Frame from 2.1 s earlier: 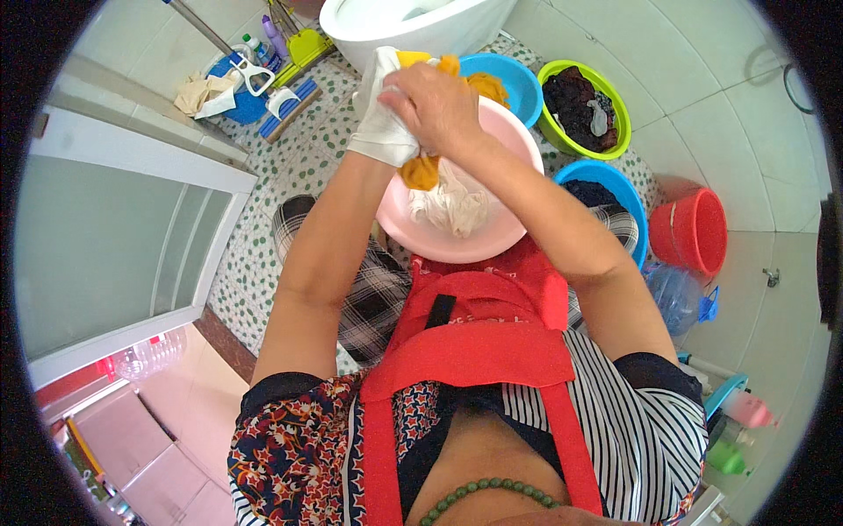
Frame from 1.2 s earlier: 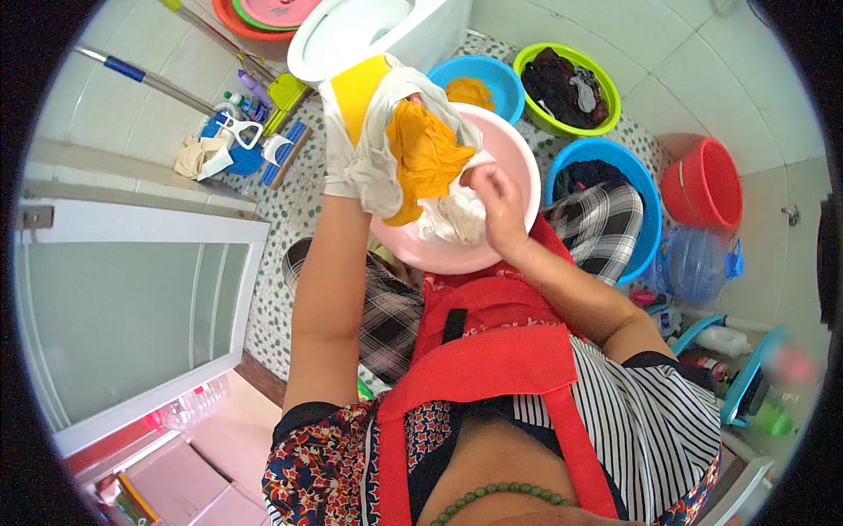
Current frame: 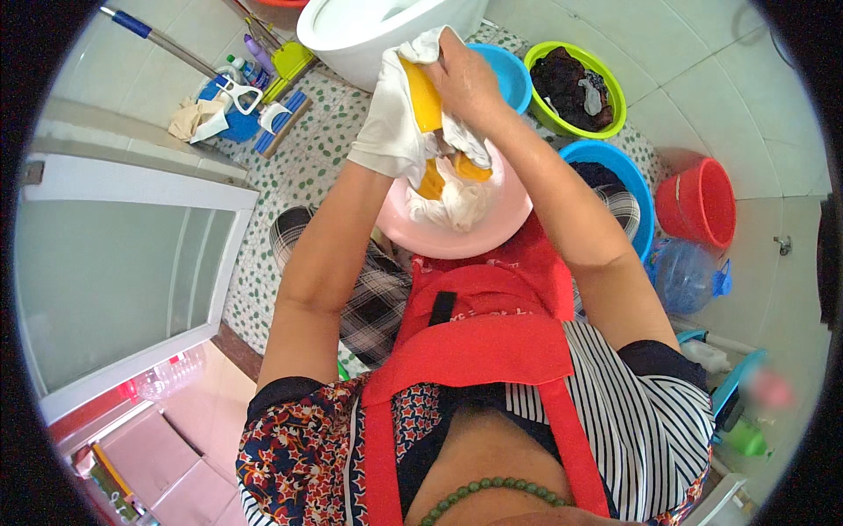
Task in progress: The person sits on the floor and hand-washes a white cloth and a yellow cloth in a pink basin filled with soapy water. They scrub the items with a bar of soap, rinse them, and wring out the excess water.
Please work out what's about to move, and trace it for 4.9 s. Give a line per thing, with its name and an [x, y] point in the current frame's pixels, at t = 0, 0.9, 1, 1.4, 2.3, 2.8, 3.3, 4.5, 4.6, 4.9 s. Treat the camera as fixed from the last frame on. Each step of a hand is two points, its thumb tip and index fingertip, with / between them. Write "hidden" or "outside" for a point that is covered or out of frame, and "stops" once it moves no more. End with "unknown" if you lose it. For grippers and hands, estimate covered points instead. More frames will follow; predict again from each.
yellow bar of soap: [423, 95] [410, 69] [409, 71] [402, 82] [447, 104] [420, 88] [443, 112] [441, 95] [442, 95] [448, 123]
left hand: [395, 53]/[429, 45] [395, 48]/[421, 42] [394, 52]/[417, 43] [416, 62]/[421, 50] [428, 68]/[457, 62] [400, 61]/[426, 60] [444, 79]/[471, 72] [414, 55]/[438, 60] [411, 53]/[438, 61] [411, 54]/[425, 59]
right hand: [418, 62]/[435, 56] [425, 97]/[446, 82] [422, 91]/[441, 74] [435, 70]/[428, 54] [457, 40]/[436, 53] [444, 97]/[428, 82] [453, 49]/[420, 52] [463, 85]/[462, 72] [425, 105]/[451, 68] [461, 128]/[454, 98]

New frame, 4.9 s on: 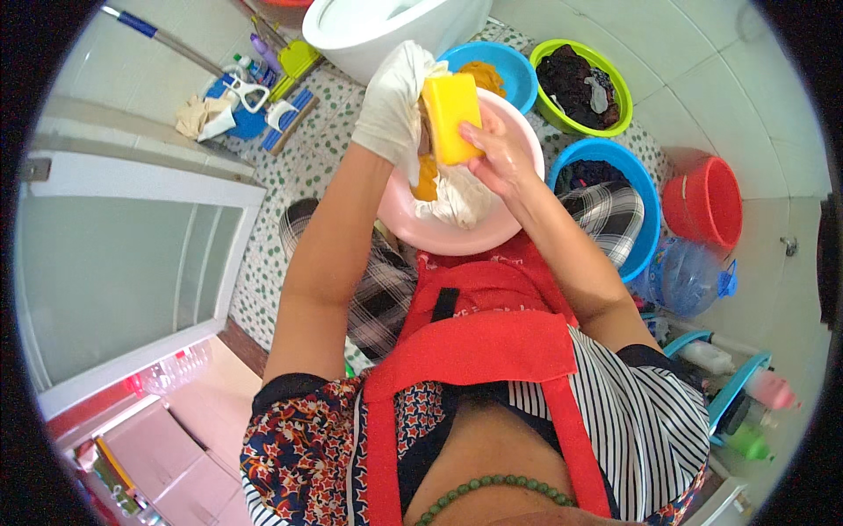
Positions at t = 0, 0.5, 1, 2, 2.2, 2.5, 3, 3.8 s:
white garment with mustard-yellow sleeves: [399, 108] [459, 128] [435, 138] [397, 114] [402, 107] [396, 93] [484, 155] [600, 90]
yellow bar of soap: [453, 118] [526, 108] [462, 80] [430, 108] [436, 110] [441, 92] [544, 73] [606, 306]
left hand: [416, 50]/[430, 56] [485, 113]/[502, 93] [484, 102]/[477, 75] [443, 72]/[435, 69] [449, 70]/[437, 69] [396, 66]/[416, 62] [517, 118]/[531, 87] [631, 53]/[635, 37]
right hand: [465, 123]/[460, 94] [539, 104]/[512, 95] [465, 79]/[470, 51] [443, 102]/[443, 75] [436, 116]/[461, 80] [415, 118]/[460, 71] [528, 60]/[514, 50] [619, 307]/[620, 298]

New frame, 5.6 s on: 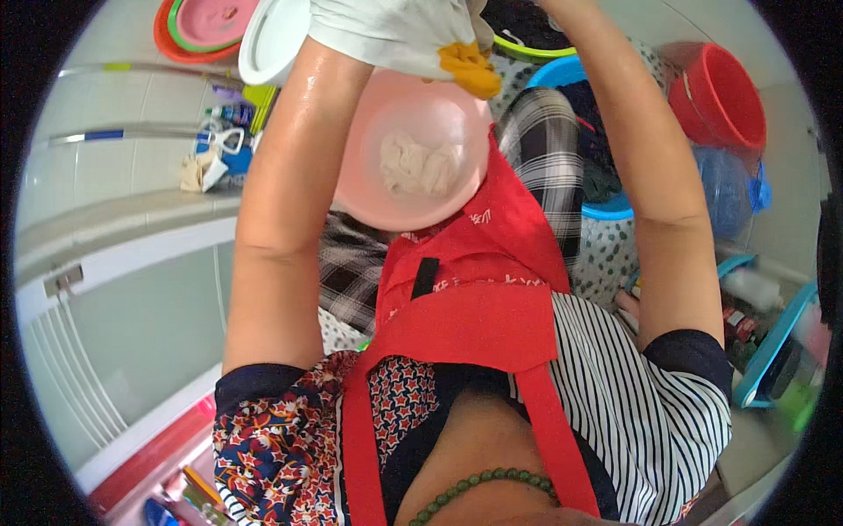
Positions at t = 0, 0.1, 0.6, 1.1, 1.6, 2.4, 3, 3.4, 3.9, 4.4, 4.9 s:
white garment with mustard-yellow sleeves: [402, 32] [347, 70] [326, 128] [339, 147] [381, 159] [378, 142] [382, 140] [391, 144] [379, 150] [380, 150] [395, 150]
left hand: outside outside [318, 101]/[308, 69] [300, 93]/[293, 65] [334, 134]/[355, 117] [367, 120]/[388, 104] [368, 125]/[382, 115] [362, 130]/[379, 119] [372, 126]/[389, 113] [354, 124]/[383, 111] [379, 132]/[397, 117]
right hand: outside outside [299, 11]/[287, 21] [288, 78]/[293, 51] [326, 185]/[333, 170] [364, 135]/[376, 131] [361, 145]/[370, 143] [357, 153]/[369, 152] [373, 134]/[384, 134] [369, 158]/[370, 141] [380, 124]/[396, 121]

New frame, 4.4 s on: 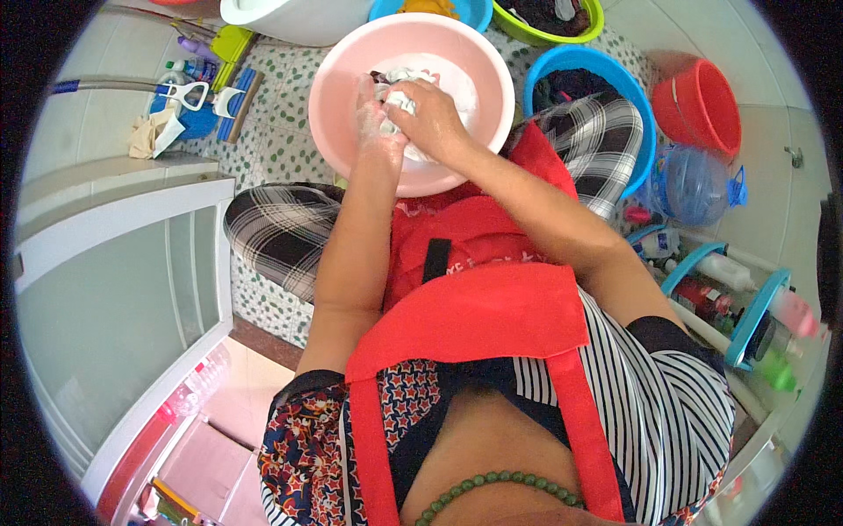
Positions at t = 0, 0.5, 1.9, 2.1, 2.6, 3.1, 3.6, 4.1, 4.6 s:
white garment with mustard-yellow sleeves: [395, 108] [401, 113] [402, 106] [389, 132] [392, 114] [406, 109] [407, 110] [404, 101] [410, 137]
left hand: [366, 74]/[399, 65] [379, 92]/[401, 78] [380, 76]/[399, 66] [376, 88]/[394, 76] [390, 96]/[409, 85] [386, 90]/[409, 77] [387, 87]/[411, 75] [375, 82]/[401, 70] [359, 82]/[404, 72]
right hand: [386, 113]/[388, 95] [399, 78]/[414, 79] [389, 82]/[395, 74] [375, 149]/[371, 115] [386, 113]/[394, 88] [390, 79]/[410, 64] [393, 79]/[412, 68] [391, 82]/[408, 64] [396, 116]/[388, 103]

